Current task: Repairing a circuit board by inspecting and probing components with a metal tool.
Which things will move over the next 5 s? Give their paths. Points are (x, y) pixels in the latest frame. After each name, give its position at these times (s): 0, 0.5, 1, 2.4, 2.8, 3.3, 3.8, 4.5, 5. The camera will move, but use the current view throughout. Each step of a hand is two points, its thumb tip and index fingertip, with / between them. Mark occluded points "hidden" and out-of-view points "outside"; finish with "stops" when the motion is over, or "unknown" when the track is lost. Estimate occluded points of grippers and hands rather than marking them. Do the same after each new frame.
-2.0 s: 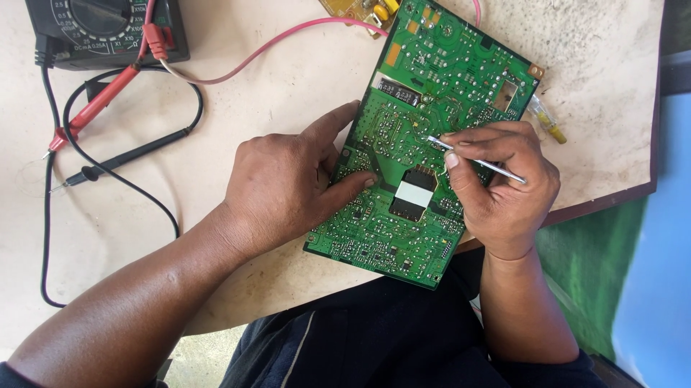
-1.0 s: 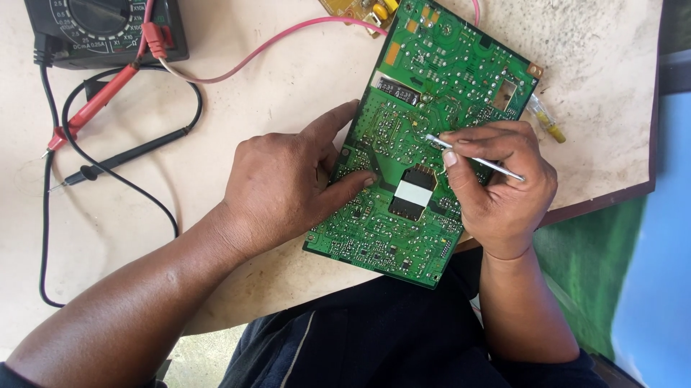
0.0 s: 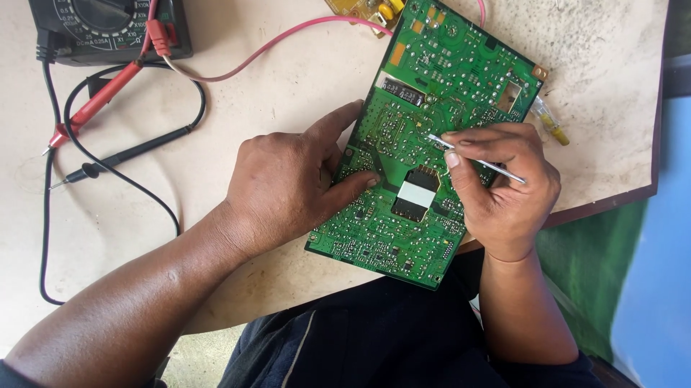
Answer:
thin silver metal tool: (477, 160) (481, 158) (471, 158) (470, 162) (469, 162) (466, 158) (466, 159) (457, 168) (447, 151)
right hand: (450, 151)/(471, 153) (452, 149)/(473, 150) (446, 152)/(461, 153) (443, 155)/(458, 157) (442, 155)/(456, 155) (436, 153)/(453, 152) (437, 152)/(455, 153) (429, 159)/(440, 160) (419, 146)/(434, 145)

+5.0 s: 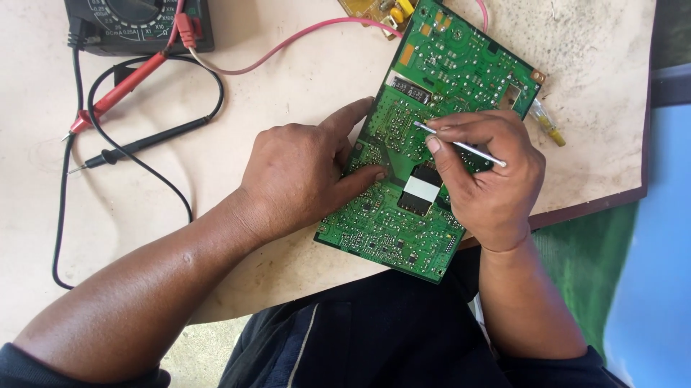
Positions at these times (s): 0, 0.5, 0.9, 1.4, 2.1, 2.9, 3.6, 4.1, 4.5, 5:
thin silver metal tool: (460, 143) (459, 142) (456, 144) (457, 146) (453, 152) (451, 160) (491, 162) (511, 204) (502, 207) (497, 203)
left hand: (374, 172)/(361, 93) (372, 171)/(362, 93) (373, 171)/(360, 93) (374, 172)/(361, 92) (375, 175)/(360, 97) (372, 174)/(359, 98) (373, 172)/(362, 95) (371, 170)/(368, 95) (373, 170)/(372, 97) (373, 239)/(379, 135)
right hand: (433, 138)/(448, 137) (427, 140)/(449, 137) (426, 140)/(443, 140) (426, 143)/(444, 143) (423, 149)/(440, 149) (421, 159)/(436, 157) (458, 151)/(483, 155) (485, 193)/(505, 195) (477, 198)/(499, 201) (472, 194)/(490, 195)

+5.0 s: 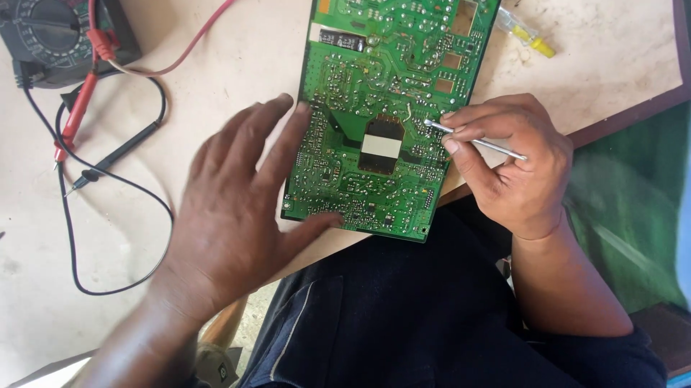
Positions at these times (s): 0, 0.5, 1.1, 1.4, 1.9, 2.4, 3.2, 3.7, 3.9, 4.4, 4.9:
left hand: (340, 215)/(301, 104) (377, 245)/(298, 131) stops
right hand: (447, 136)/(462, 134) (454, 142)/(475, 140) (451, 149)/(475, 147) (452, 148)/(476, 146) (455, 140)/(482, 138) (446, 142)/(462, 136) stops

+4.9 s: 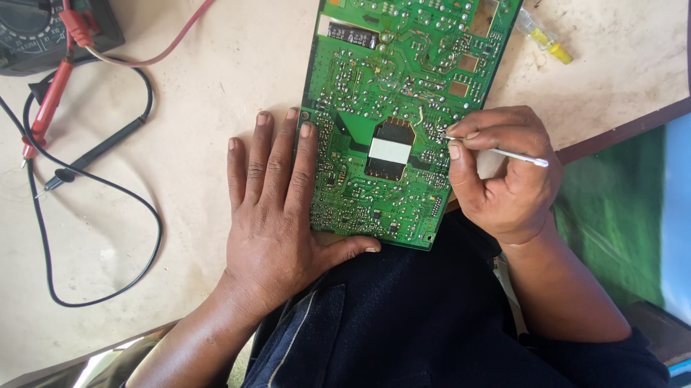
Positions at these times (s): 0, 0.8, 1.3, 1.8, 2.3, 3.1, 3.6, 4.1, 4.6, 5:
thin silver metal tool: (494, 150) (502, 148) (502, 149) (522, 142) (534, 148) (544, 140) (541, 130) (490, 105) (482, 110) (474, 129)
left hand: (387, 249)/(307, 129) (387, 251)/(308, 129) (387, 249)/(307, 131) (386, 249)/(308, 130) (391, 274)/(324, 160) outside (354, 250)/(273, 160) (356, 247)/(275, 146) (357, 243)/(277, 142) (356, 241)/(278, 142)
right hand: (455, 136)/(482, 135) (461, 138)/(487, 136) (459, 139)/(486, 138) (477, 137)/(510, 129) (492, 141)/(527, 135) (505, 136)/(542, 126) (496, 131)/(521, 118) (452, 98)/(473, 96) (446, 95)/(461, 99) (441, 109)/(462, 111)

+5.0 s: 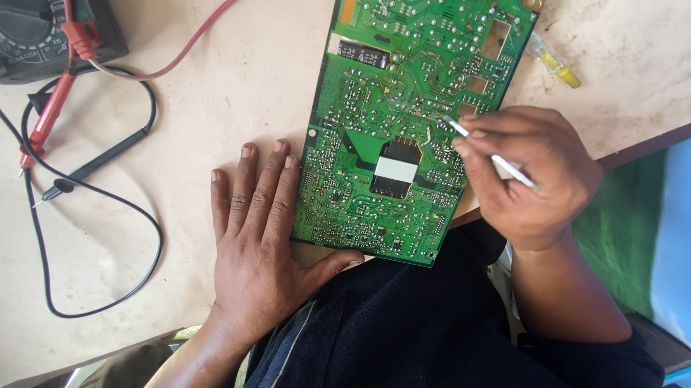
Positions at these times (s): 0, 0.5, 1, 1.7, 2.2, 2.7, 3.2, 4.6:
thin silver metal tool: (490, 153) (477, 160) (477, 151) (483, 153) (481, 148) (494, 147) (500, 141) (500, 135)
right hand: (457, 130)/(480, 135) (453, 140)/(467, 142) (453, 132)/(468, 136) (456, 133)/(471, 134) (455, 133)/(470, 130) (465, 132)/(483, 131) (468, 128)/(486, 126) (471, 125)/(489, 122)

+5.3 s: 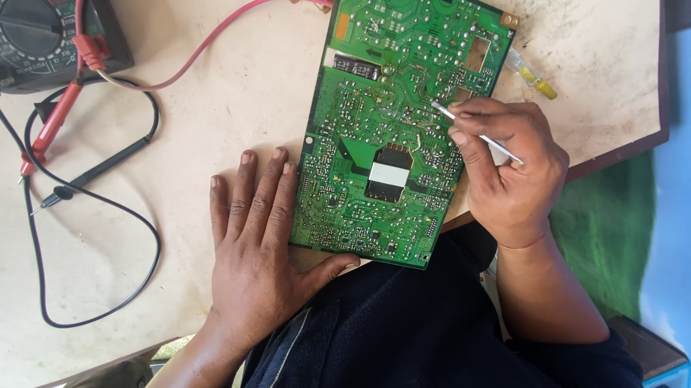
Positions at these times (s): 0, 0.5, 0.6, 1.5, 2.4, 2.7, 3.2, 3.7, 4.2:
thin silver metal tool: (477, 133) (475, 128) (476, 127) (466, 121) (470, 111) (473, 110) (462, 111) (471, 101) (470, 99)
right hand: (450, 127)/(466, 125) (448, 124)/(463, 122) (449, 124)/(467, 122) (439, 118)/(457, 112) (442, 111)/(465, 105) (446, 109)/(462, 101) (440, 104)/(451, 102) (443, 102)/(463, 97) (442, 101)/(462, 96)

